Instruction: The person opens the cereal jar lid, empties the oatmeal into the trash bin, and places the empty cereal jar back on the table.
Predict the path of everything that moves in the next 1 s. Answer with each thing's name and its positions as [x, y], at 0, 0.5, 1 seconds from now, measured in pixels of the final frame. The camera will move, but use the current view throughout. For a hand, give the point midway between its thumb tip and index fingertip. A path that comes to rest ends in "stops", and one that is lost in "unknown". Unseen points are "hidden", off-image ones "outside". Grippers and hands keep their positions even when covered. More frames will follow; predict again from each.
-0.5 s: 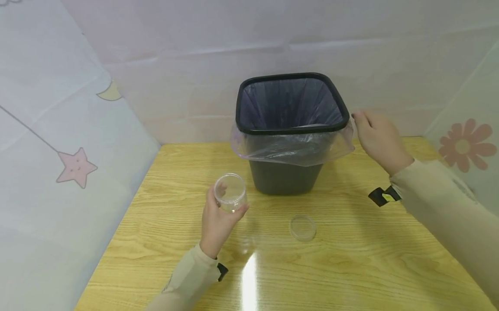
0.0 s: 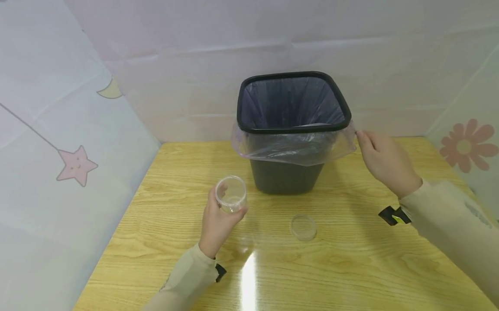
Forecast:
clear plastic cereal jar: [232, 196] [238, 201] [243, 205]
left hand: [241, 197] [248, 202] [253, 206]
right hand: [371, 143] [369, 152] [361, 149]

